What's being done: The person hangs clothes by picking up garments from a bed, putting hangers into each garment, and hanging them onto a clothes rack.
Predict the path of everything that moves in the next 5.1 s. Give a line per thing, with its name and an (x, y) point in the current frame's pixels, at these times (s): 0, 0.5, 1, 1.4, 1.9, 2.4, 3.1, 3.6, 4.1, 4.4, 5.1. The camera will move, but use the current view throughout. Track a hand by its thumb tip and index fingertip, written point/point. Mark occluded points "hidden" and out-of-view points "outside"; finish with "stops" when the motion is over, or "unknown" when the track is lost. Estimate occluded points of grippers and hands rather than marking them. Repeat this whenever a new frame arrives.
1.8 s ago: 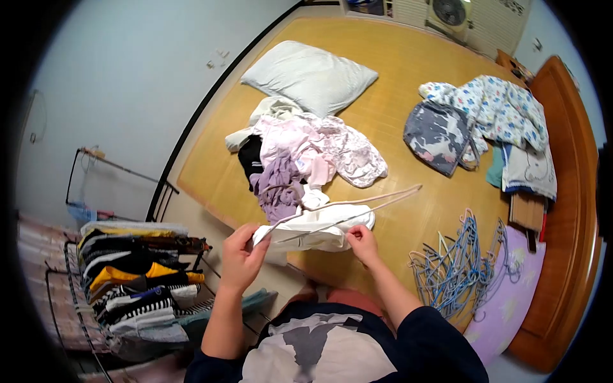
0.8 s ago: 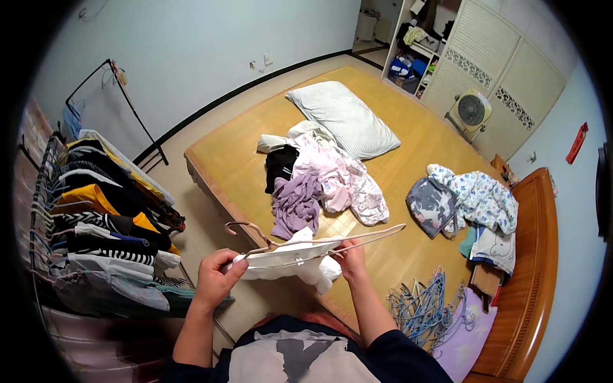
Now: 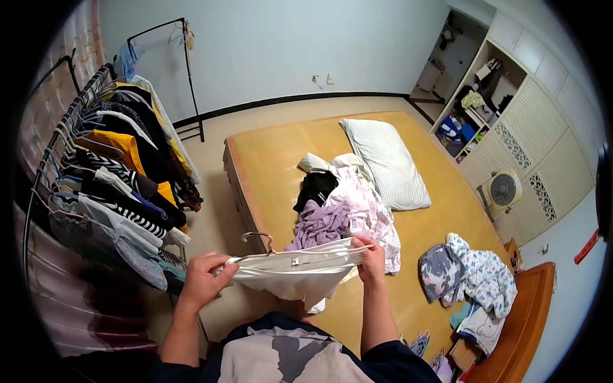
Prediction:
white shirt: (297, 276) (285, 262) (278, 266) (267, 260) (257, 271) (209, 283) (120, 268) (114, 258) (120, 258) stops
pink hanger: (283, 253) (274, 225) (277, 238) (244, 225) (195, 228) (140, 251) (42, 220) (50, 218) (58, 214) stops
left hand: (234, 267)/(231, 263) (221, 249)/(219, 242) (233, 257)/(230, 249) (201, 243)/(196, 240) (165, 259)/(162, 242) (120, 280)/(114, 265) (67, 305)/(54, 305) (92, 292)/(79, 285) (118, 278)/(115, 270) (163, 267)/(164, 260) (257, 270)/(257, 262)
right hand: (354, 241)/(353, 236) (351, 216)/(353, 212) (336, 222)/(337, 218) (337, 229)/(344, 209) (297, 247)/(305, 244) (239, 266)/(235, 261) (89, 247)/(89, 239) (82, 240)/(82, 233) (148, 243)/(142, 236) (277, 275)/(274, 272) (329, 261)/(325, 260)

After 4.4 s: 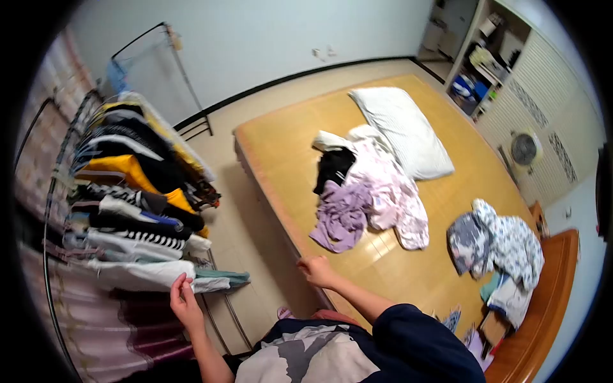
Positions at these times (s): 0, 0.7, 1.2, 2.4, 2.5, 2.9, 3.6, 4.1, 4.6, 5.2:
purple shirt: (341, 215) (341, 215) (353, 204) (432, 285) (441, 289) (477, 287) (471, 270) (471, 281) (481, 295) (458, 298)
left hand: (184, 284)/(184, 276) (280, 273)/(279, 264) (280, 277)/(279, 268) (369, 290)/(364, 300) (371, 290)/(365, 298) (386, 272)/(401, 265) (445, 246)/(448, 235) (414, 255)/(422, 238) (426, 284)/(428, 279) (420, 291)/(425, 280)
right hand: (302, 269)/(299, 266) (355, 243)/(352, 242) (352, 224)/(352, 225) (463, 320)/(450, 328) (472, 322)/(458, 327) (483, 307)/(476, 313) (415, 281)/(424, 275) (454, 289)/(452, 288) (445, 285)/(451, 281) (437, 301)/(441, 294)

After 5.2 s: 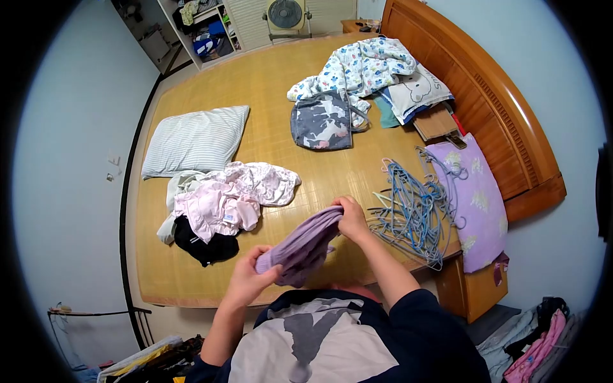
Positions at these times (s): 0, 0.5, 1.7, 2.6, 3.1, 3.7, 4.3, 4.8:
purple shirt: (302, 246) (288, 242) (270, 255) (307, 250) (315, 252) (315, 242) (317, 236) (291, 233)
left hand: (283, 270)/(278, 254) (243, 249)/(242, 244) (215, 263)/(223, 250) (243, 253)/(248, 247) (271, 248)/(281, 246) (272, 243)/(279, 240) (278, 237)/(284, 233) (266, 245)/(258, 226)
right hand: (341, 215)/(335, 206) (348, 219)/(348, 216) (324, 228)/(323, 231) (362, 221)/(360, 215) (368, 240)/(367, 239) (411, 214)/(413, 212) (406, 212)/(409, 210) (407, 213)/(406, 208)

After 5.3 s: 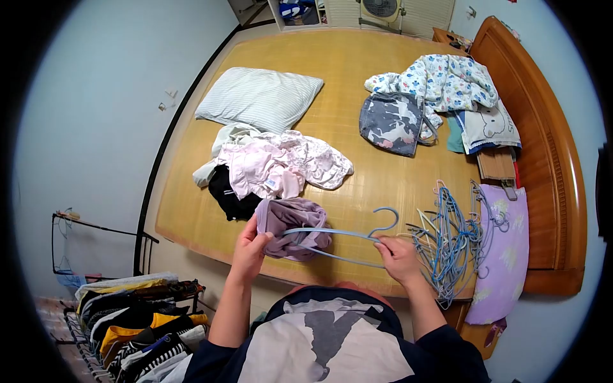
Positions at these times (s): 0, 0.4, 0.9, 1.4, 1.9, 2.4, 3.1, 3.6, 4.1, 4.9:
purple shirt: (292, 230) (284, 239) (284, 244) (281, 244) (294, 244) (291, 246) (285, 246) (288, 241) (289, 245) (280, 243)
blue hanger: (354, 242) (332, 245) (347, 242) (338, 243) (328, 236) (319, 221) (297, 211) (268, 207) (272, 218) (280, 229)
left hand: (270, 235)/(268, 207) (269, 251)/(270, 220) (256, 251)/(260, 217) (266, 250)/(270, 215) (289, 268)/(293, 245) (255, 243)/(256, 233) (245, 251)/(247, 241) (222, 258)/(227, 247) (223, 262)/(224, 254) (229, 262)/(230, 252)
right hand: (379, 245)/(378, 240) (348, 248)/(346, 241) (372, 240)/(373, 233) (367, 246)/(366, 240) (336, 244)/(336, 237) (346, 219)/(351, 208) (333, 242)/(331, 246) (367, 197)/(357, 198) (367, 195)/(361, 191) (343, 200)/(344, 195)

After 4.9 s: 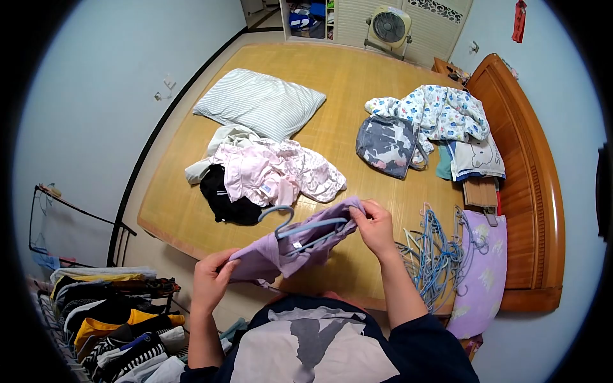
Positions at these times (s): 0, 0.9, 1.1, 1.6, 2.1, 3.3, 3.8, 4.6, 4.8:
purple shirt: (290, 247) (303, 242) (304, 240) (305, 238) (305, 241) (313, 230) (310, 232) (279, 241) (259, 245)
blue hanger: (292, 233) (286, 229) (290, 227) (296, 225) (295, 230) (310, 212) (305, 215) (237, 232) (200, 255)
left hand: (236, 263)/(237, 252) (275, 245)/(257, 229) (269, 236)/(266, 226) (270, 229)/(264, 227) (271, 234)/(270, 230) (261, 231)/(258, 225) (258, 229)/(253, 220) (210, 262)/(190, 238) (180, 281)/(157, 264)
right hand: (353, 211)/(353, 207) (315, 233)/(312, 226) (320, 232)/(316, 226) (327, 232)/(323, 224) (327, 238)/(325, 232) (357, 209)/(358, 203) (357, 245)/(346, 215) (309, 217)/(299, 211) (267, 234)/(254, 229)

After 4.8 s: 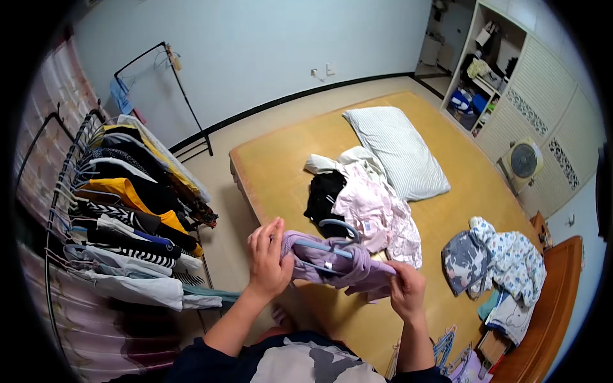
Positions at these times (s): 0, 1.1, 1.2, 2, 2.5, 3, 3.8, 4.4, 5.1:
purple shirt: (333, 264) (254, 288) (236, 295) (137, 280) (125, 298) (125, 298) hidden hidden hidden
blue hanger: (330, 250) (192, 295) (174, 303) (57, 280) hidden hidden hidden hidden hidden
pale pink garment: (364, 205) (364, 205) (364, 205) (364, 205) (364, 205) (364, 205) (364, 205) (364, 207) (374, 216)
left hand: (288, 253)/(282, 224) (158, 305)/(164, 318) (140, 317)/(150, 327) (103, 325)/(90, 326) (115, 321)/(111, 314) (177, 278)/(180, 271) (353, 274)/(366, 275) (316, 281)/(329, 275) (320, 283)/(328, 270)
right hand: (391, 274)/(388, 265) (247, 274)/(246, 270) (220, 288)/(217, 281) (82, 275)/(82, 268) (89, 282)/(81, 271) (244, 247)/(244, 244) (380, 301)/(378, 301) (361, 237)/(362, 232) (366, 266)/(365, 265)

